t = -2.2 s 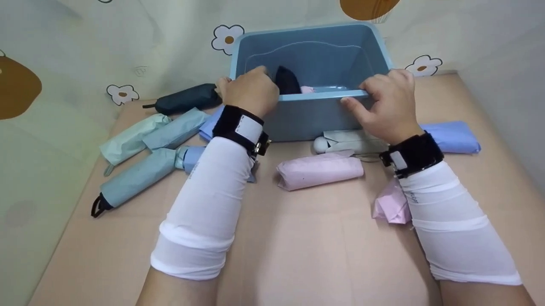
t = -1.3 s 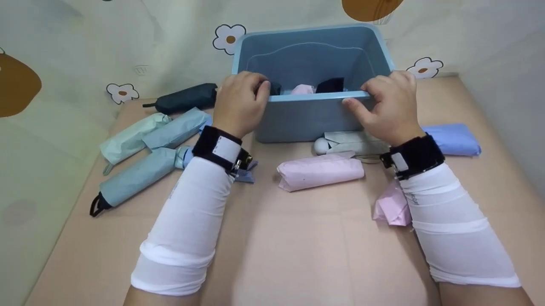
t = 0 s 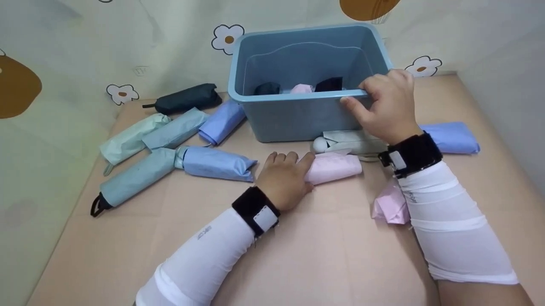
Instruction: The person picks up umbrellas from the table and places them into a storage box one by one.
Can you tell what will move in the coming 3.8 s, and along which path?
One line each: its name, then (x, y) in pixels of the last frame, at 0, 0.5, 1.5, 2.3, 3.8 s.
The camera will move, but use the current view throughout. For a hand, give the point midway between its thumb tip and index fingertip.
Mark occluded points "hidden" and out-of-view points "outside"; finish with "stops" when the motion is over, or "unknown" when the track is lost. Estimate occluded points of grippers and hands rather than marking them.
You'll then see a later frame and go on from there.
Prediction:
pale pink folded umbrella: (322, 169) (322, 170) (329, 164) (308, 50) (285, 53)
left hand: (310, 172) (310, 172) (311, 165) (294, 72) (272, 68)

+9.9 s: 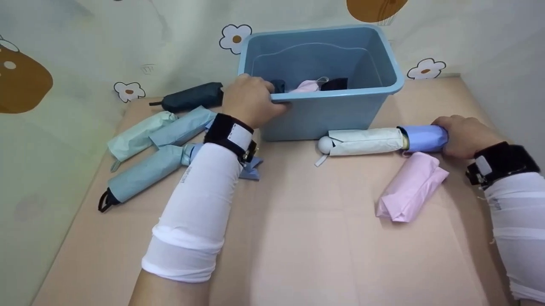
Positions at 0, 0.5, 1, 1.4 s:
periwinkle blue folded umbrella: (432, 139) (467, 96) (432, 40) (357, 30)
right hand: (437, 141) (464, 109) (429, 50) (363, 39)

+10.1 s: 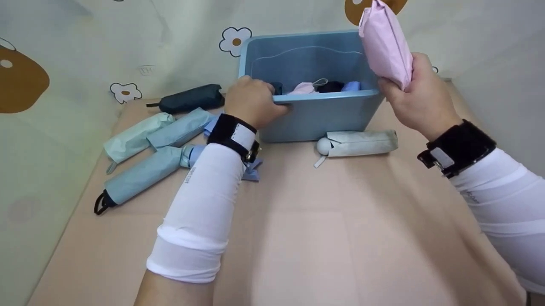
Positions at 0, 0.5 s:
pink folded umbrella: (389, 49) (347, 38)
right hand: (386, 73) (355, 57)

